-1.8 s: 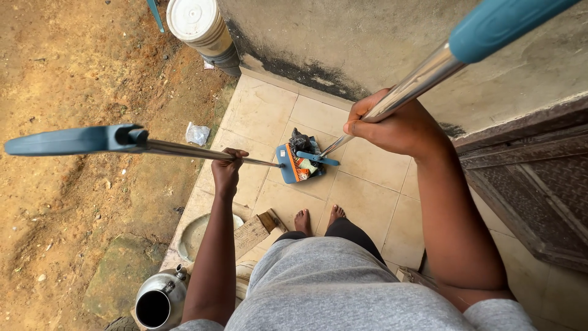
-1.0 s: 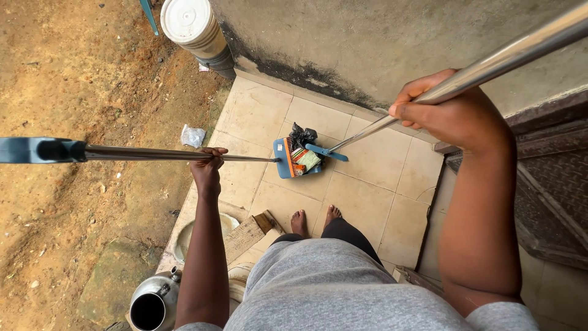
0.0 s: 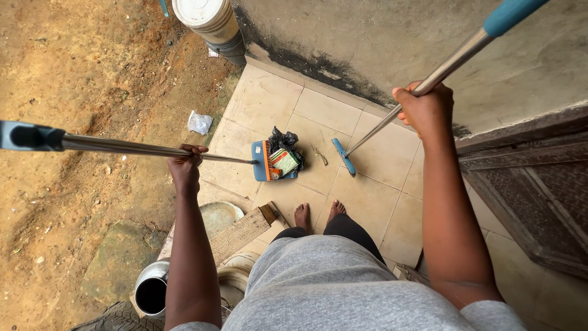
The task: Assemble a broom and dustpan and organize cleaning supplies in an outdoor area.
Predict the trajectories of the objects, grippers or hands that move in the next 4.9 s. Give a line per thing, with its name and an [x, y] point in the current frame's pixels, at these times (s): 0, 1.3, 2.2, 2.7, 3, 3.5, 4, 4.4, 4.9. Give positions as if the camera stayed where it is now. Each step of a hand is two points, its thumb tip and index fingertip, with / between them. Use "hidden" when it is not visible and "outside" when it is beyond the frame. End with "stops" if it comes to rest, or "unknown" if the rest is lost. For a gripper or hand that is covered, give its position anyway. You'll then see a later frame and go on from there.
blue long-handled dustpan: [261, 162] [257, 176] [308, 106] [327, 89] [330, 88] [330, 87] [336, 90] stops
blue broom with metal handle: [345, 157] [282, 162] [363, 69] [397, 46] [406, 44] [416, 38] [428, 50] [430, 97] [446, 124]
bunch of wrappers and black plastic litter: [285, 157] [276, 171] [319, 118] [333, 109] stops
left hand: [200, 155]/[197, 152] [214, 153]/[212, 150] [267, 62]/[268, 67] [309, 40]/[311, 32] [316, 37]/[318, 28] [321, 23]/[314, 4] [386, 39]/[394, 28] [457, 92]/[471, 79] [466, 123]/[476, 117]
right hand: [395, 91]/[401, 98] [317, 102]/[321, 115] [414, 6]/[416, 23] outside/[443, 5] outside/[446, 13] outside/[466, 11] [489, 1]/[490, 23] [489, 43]/[487, 62] [503, 88]/[499, 97]

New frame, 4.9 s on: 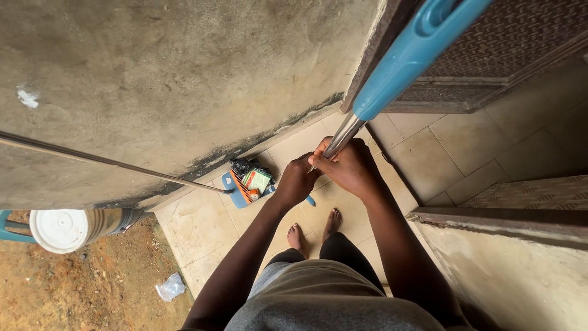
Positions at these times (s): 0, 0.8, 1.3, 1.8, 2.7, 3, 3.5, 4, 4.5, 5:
blue long-handled dustpan: [235, 189] [235, 189] [235, 189] [216, 192] [221, 192] [222, 197] [211, 209] [208, 215] [215, 210] [214, 223]
blue broom with metal handle: [310, 200] [281, 182] [260, 196] [264, 189] [271, 176] [274, 175] [278, 170] [272, 160] [269, 159] [259, 166]
bunch of wrappers and black plastic litter: [254, 178] [254, 178] [254, 178] [254, 178] [254, 178] [251, 183] [244, 194] [243, 198] [249, 191] [249, 195]
left hand: [322, 172]/[323, 161] [222, 175]/[217, 168] [153, 174]/[112, 178] [155, 164]/[120, 155] [161, 180]/[160, 181] [148, 193]/[146, 192] [121, 211]/[118, 211] [120, 214]/[119, 215] [141, 210]/[140, 213] [142, 217]/[142, 222]
right hand: [311, 157]/[316, 159] [271, 148]/[273, 148] [241, 154]/[244, 158] [237, 153]/[240, 153] [258, 126]/[255, 121] [249, 114]/[255, 108] [241, 83]/[254, 81] [232, 73]/[246, 73] [218, 62]/[227, 58] [196, 56]/[193, 47]

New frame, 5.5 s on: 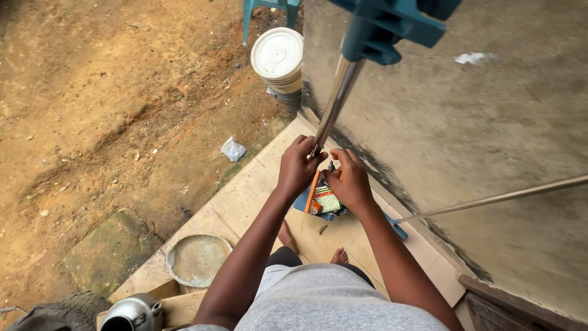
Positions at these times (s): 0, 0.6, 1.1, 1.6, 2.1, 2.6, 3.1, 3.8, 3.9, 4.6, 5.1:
blue long-handled dustpan: [306, 199] [239, 179] [207, 136] [177, 99] [143, 88] [109, 66] [139, 57] [132, 44] [127, 38] outside outside
bunch of wrappers and black plastic litter: [326, 197] hidden hidden [156, 57] [90, 65] [93, 36] [126, 30] [124, 27] [121, 20] outside outside
left hand: [326, 154]/[319, 147] [231, 126]/[221, 121] [172, 99]/[166, 89] [144, 65]/[138, 60] [109, 48]/[104, 40] [111, 21]/[105, 14] [140, 11]/[138, 5] [134, 8]/[131, 0] [129, 2]/outside outside outside
right hand: [325, 171]/[331, 154] [238, 145]/[242, 146] [203, 124]/[195, 121] [171, 95]/[170, 94] [142, 74]/[151, 79] [150, 56]/[158, 60] [176, 47]/[184, 51] [170, 37]/[174, 37] [168, 33]/[170, 33] outside outside

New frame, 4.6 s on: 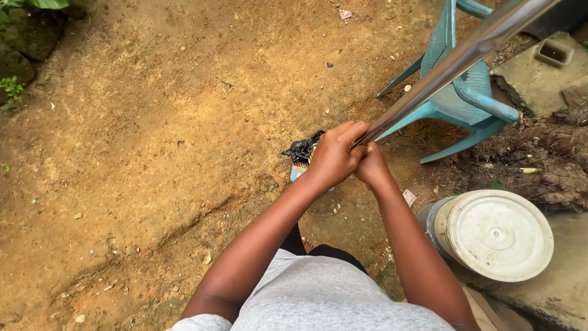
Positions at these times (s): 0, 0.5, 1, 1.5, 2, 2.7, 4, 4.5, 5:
blue long-handled dustpan: [300, 172] [308, 90] outside outside outside outside outside outside outside
bunch of wrappers and black plastic litter: [304, 149] [298, 110] [306, 56] [330, 17] outside outside outside outside outside
left hand: [367, 148]/[370, 132] [332, 41]/[331, 27] outside outside outside outside outside outside outside
right hand: [346, 152]/[349, 148] [327, 70]/[327, 74] outside outside outside outside outside outside outside

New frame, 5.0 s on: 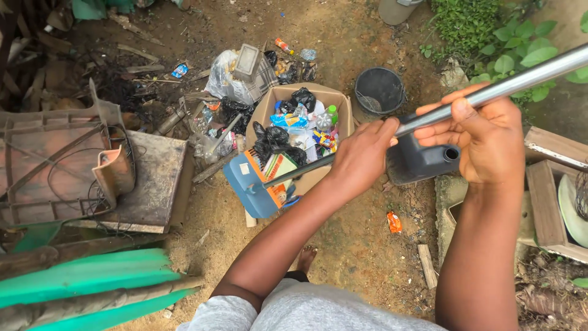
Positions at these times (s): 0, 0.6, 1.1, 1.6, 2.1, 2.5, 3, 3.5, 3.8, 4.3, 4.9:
blue long-handled dustpan: [254, 184] [255, 112] [261, 75] [267, 59] [295, 120] [352, 196] outside outside outside outside outside
bunch of wrappers and black plastic litter: [278, 158] [287, 129] [290, 134] [287, 131] [287, 131] [287, 131] [287, 131] [287, 131] hidden hidden hidden
left hand: [392, 138]/[393, 127] [418, 123]/[444, 110] [440, 149]/[467, 146] [447, 154]/[475, 156] [496, 222]/[550, 219] [546, 317]/outside outside outside outside outside outside
right hand: [457, 100]/[448, 101] [502, 113]/[494, 113] [517, 166]/[504, 163] [523, 182]/[507, 177] outside outside outside outside outside outside outside

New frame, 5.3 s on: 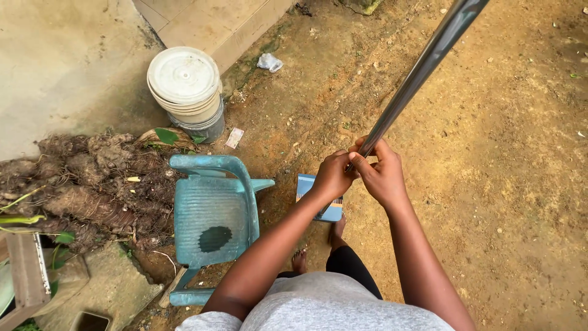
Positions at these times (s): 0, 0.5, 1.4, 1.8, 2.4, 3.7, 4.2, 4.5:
blue long-handled dustpan: [320, 200] [359, 144] [387, 53] [389, 29] outside outside outside outside
left hand: [359, 173]/[358, 163] [381, 122]/[378, 119] [411, 48]/[411, 47] [415, 20]/[416, 17] outside outside outside outside
right hand: [352, 157]/[359, 141] [385, 95]/[387, 93] [416, 27]/[415, 23] outside outside outside outside outside

